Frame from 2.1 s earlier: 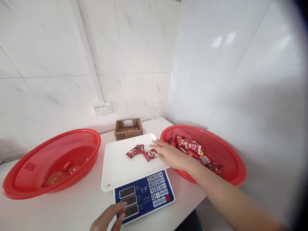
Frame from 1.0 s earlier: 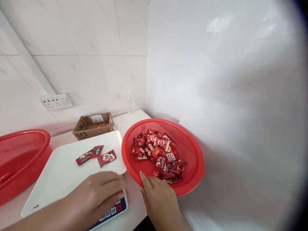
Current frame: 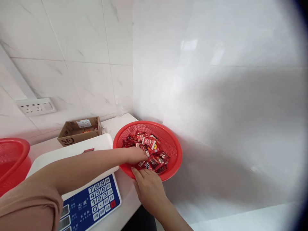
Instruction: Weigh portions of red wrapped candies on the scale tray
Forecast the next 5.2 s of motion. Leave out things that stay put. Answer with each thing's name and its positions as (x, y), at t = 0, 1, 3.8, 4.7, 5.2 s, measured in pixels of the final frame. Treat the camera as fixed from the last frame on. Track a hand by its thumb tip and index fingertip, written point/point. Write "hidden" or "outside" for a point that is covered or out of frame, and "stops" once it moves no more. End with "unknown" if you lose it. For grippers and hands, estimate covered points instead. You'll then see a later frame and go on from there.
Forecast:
wide dark red candy packet: hidden hidden (61, 209) (84, 178) (84, 178)
left hand: (143, 165)/(144, 162) (142, 154)/(142, 151) unknown
right hand: (134, 179)/(132, 169) (134, 179)/(131, 169) (67, 205)/(63, 208) outside/(45, 210) (68, 225)/(76, 197)

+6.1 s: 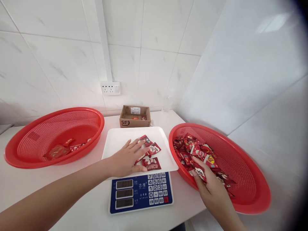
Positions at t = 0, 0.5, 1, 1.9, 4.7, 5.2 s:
dark red candy packet: (126, 143) (121, 143) stops
small dark red candy packet: (145, 140) (135, 135) stops
red candy packet with white label: (154, 149) (146, 143) (139, 142) stops
long red and white candy packet: (141, 156) (132, 152) (125, 149) stops
wide dark red candy packet: (152, 164) (143, 155) (137, 154) stops
dark red candy packet with white label: (200, 173) (198, 174) (197, 174) (199, 174) (185, 165) (184, 167)
left hand: (149, 169)/(149, 148) (150, 157)/(149, 143) (134, 141)/(134, 130) (100, 169)/(102, 159) (84, 154)/(79, 143) (49, 154)/(38, 144)
right hand: (193, 169)/(191, 157) (193, 172)/(189, 159) (192, 172)/(189, 160) (192, 172)/(189, 160) (183, 164)/(178, 153) (182, 166)/(177, 156)

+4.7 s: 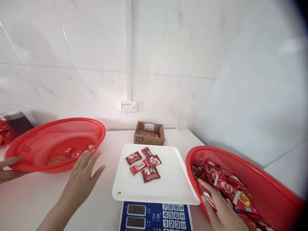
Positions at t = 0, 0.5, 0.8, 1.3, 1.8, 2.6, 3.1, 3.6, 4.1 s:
red plastic colander basket: hidden (21, 161) (40, 158) (73, 154) stops
dark red candy packet: (133, 158) (133, 158) (133, 158) (133, 158) (137, 158) (92, 157) stops
long red and white candy packet: (139, 167) (139, 167) (139, 167) (139, 167) (139, 167) (142, 166) (106, 141) (88, 163) (88, 163)
left hand: (102, 166)/(99, 154) (73, 161)/(66, 150) unknown

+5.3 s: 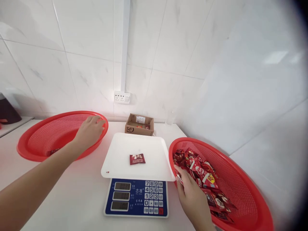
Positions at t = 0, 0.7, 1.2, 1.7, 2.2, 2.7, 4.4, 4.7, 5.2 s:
dark red candy packet with white label: (180, 179) (178, 179) (184, 173) (138, 152) (141, 145) (136, 147) stops
small orange-red candy packet: hidden hidden hidden (141, 158) (133, 157) (133, 156) (128, 153) stops
left hand: (103, 126)/(109, 125) (119, 141)/(124, 141) (107, 147)/(108, 143) (111, 164)/(114, 161) (109, 160)/(111, 156) (108, 160)/(111, 155) unknown
right hand: (180, 179)/(174, 168) (180, 180)/(174, 169) (182, 174)/(184, 165) (143, 156)/(142, 155) (148, 150)/(153, 139) (132, 159)/(131, 157) (187, 166)/(184, 157) (181, 163)/(181, 158) (195, 152)/(193, 150)

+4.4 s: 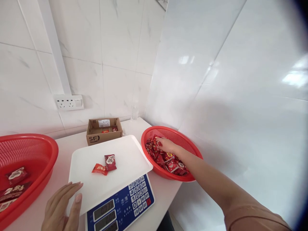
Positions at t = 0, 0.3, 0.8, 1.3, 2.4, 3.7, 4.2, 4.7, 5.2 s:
large dark red candy packet with white label: hidden hidden hidden (160, 136) (105, 185) stops
bright red candy packet with white lettering: hidden hidden (163, 143) (156, 139) (124, 160) stops
small orange-red candy packet: hidden hidden hidden hidden hidden hidden hidden (156, 140) (124, 176)
right hand: (158, 152)/(154, 145) (153, 152)/(152, 147) (161, 138)/(159, 137) (157, 132)/(155, 132) (119, 155)/(117, 151) (158, 153)/(158, 149) (158, 151)/(159, 149) (158, 144)/(155, 143) (128, 171)/(121, 167)

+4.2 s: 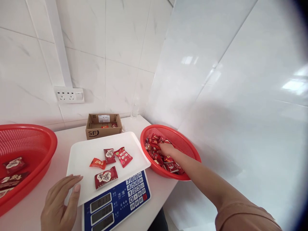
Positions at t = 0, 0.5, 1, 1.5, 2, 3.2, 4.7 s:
large dark red candy packet with white label: (106, 177) (106, 177) (106, 177) (106, 177) (106, 177) (106, 177) (44, 156)
small orange-red candy packet: hidden (155, 138) (123, 171) (122, 168) stops
left hand: (78, 187)/(81, 179) (79, 188)/(82, 180) (78, 187)/(82, 179) (78, 187)/(84, 178) (77, 187)/(83, 178) outside (51, 155)/(48, 148)
right hand: (157, 149)/(157, 147) (157, 142)/(154, 141) (127, 167)/(120, 163) (149, 161)/(147, 156) (152, 164)/(153, 158) (157, 161)/(153, 156) (157, 162)/(152, 158)

